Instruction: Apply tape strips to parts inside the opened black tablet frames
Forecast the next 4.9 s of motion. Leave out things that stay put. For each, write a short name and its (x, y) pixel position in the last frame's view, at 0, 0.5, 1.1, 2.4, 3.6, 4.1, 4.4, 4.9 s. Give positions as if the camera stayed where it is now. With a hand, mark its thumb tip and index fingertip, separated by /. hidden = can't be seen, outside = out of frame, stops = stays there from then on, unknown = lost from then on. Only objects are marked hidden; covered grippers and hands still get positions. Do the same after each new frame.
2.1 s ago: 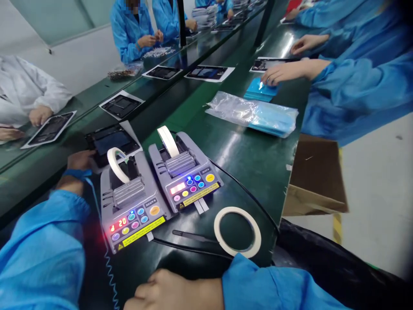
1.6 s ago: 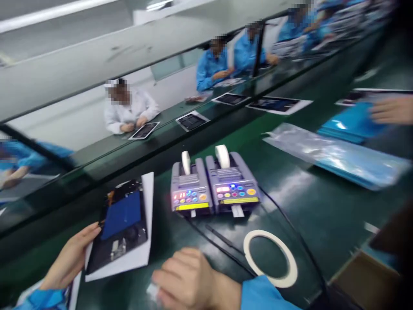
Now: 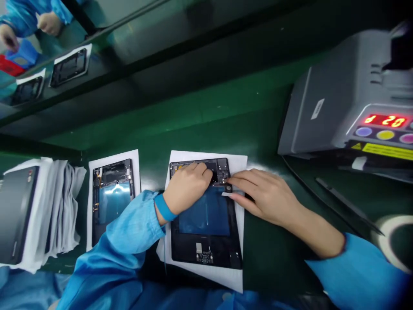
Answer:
small white tape strip: (226, 195) (221, 194) (221, 193) (229, 191) (223, 197) (230, 176) (227, 175) (227, 175)
left hand: (209, 178)/(205, 180) (219, 165)/(217, 165) (211, 173)/(207, 177) (228, 186)/(225, 187) (221, 178)/(222, 181) stops
right hand: (230, 194)/(228, 183) (224, 193)/(222, 174) (224, 192)/(222, 174) (232, 189)/(229, 174) (227, 196)/(228, 177) (235, 179)/(233, 173) stops

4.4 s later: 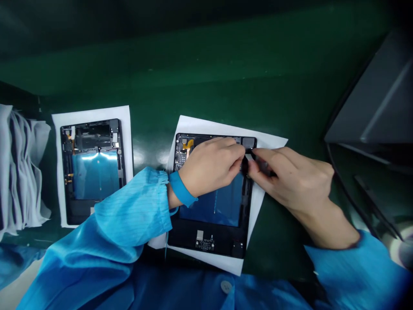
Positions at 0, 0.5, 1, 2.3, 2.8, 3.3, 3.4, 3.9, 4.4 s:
opened black tablet frame on white sheet: (212, 195) (212, 195) (211, 195) (207, 198) (208, 200) (207, 203) (209, 207) (206, 207) (193, 196)
small white tape strip: hidden hidden hidden hidden outside outside (408, 287) (183, 151) (174, 140)
left hand: (239, 159)/(236, 165) (239, 158)/(235, 165) (239, 157)/(236, 165) (234, 153)/(234, 160) (232, 154)/(232, 160) (223, 173)/(223, 170) (203, 189)/(203, 181) (181, 178)/(183, 158) (184, 170)/(188, 151)
right hand: (253, 160)/(253, 153) (254, 160)/(252, 153) (251, 159)/(251, 154) (346, 210)/(383, 195) outside (397, 254)/outside (360, 253)/(366, 255) (198, 149)/(193, 137) (194, 144)/(191, 136)

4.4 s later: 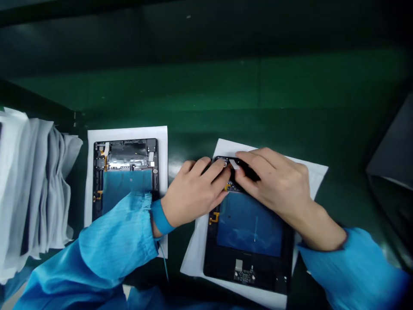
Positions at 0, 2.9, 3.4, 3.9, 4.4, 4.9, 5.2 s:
opened black tablet frame on white sheet: (250, 224) (104, 218) stops
right hand: (240, 165)/(236, 157) (283, 179)/(272, 173) outside outside outside outside outside

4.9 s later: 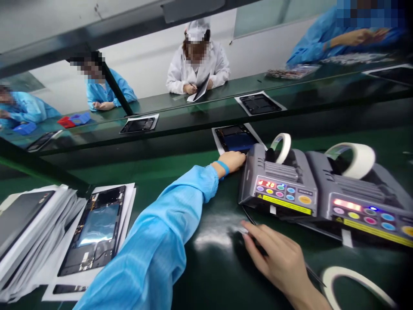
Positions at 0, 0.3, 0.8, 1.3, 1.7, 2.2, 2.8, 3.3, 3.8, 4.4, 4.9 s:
opened black tablet frame on white sheet: (236, 139) (228, 141) (185, 232) (171, 268) (175, 258) (198, 232) (210, 215) (209, 216) (204, 220) (214, 224) (201, 246)
small white tape strip: (242, 230) (243, 229) (243, 234) (225, 229) (225, 227) (226, 231) (225, 233) (224, 235) (224, 239) (221, 238) (219, 238)
left hand: (243, 168)/(242, 162) (221, 164)/(220, 159) (170, 280)/(174, 279) outside outside (217, 235)/(214, 238) (218, 231)/(218, 233) (218, 229)/(218, 232) (218, 230)/(218, 234) (218, 229)/(217, 231) (214, 227)/(213, 232)
right hand: (247, 234)/(241, 225) (249, 232)/(242, 223) (248, 237)/(242, 225) (226, 233)/(224, 219) (226, 228)/(224, 220) (232, 232)/(227, 225) (231, 235)/(227, 226) (229, 237)/(226, 227) (228, 240)/(224, 227) (226, 239)/(224, 225) (222, 238)/(220, 223)

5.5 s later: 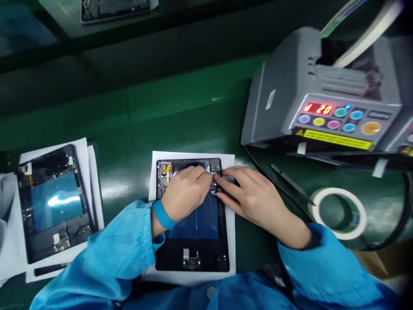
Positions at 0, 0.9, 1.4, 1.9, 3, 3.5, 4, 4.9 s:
opened black tablet frame on white sheet: (192, 215) (192, 214) (193, 213) (192, 214) (192, 215) (194, 213) (192, 214) (174, 219)
small white tape strip: (214, 194) (220, 178) (219, 176) (218, 176) stops
small white tape strip: (379, 168) (379, 168) (379, 168) (379, 168) (379, 168) (379, 168) (280, 203) (168, 170)
left hand: (211, 180)/(209, 183) (213, 181)/(211, 183) (213, 181)/(210, 184) (213, 181)/(210, 184) (212, 179)/(212, 182) (210, 173)/(211, 177) (193, 201)/(191, 192) (175, 197)/(171, 176)
right hand: (220, 193)/(217, 179) (225, 181)/(222, 174) (223, 179)/(223, 176) (221, 179)/(221, 176) (255, 224)/(250, 217) (373, 179)/outside (271, 219)/(268, 217) (173, 173)/(169, 168)

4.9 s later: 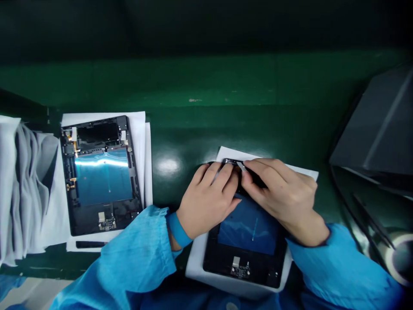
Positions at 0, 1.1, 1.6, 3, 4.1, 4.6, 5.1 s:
opened black tablet frame on white sheet: (247, 226) (234, 251) outside (79, 221) (67, 221) (80, 226) hidden
small white tape strip: (241, 166) hidden (56, 151) (56, 151) (56, 151) (56, 151) hidden
left hand: (241, 199)/(238, 173) (235, 195)/(233, 175) (234, 204)/(228, 167) (86, 271)/(53, 223) unknown
right hand: (246, 171)/(243, 165) (238, 177)/(236, 169) (265, 209)/(258, 197) (242, 201)/(237, 185) (119, 146)/(120, 131) (115, 146)/(114, 129) (222, 169)/(222, 154)

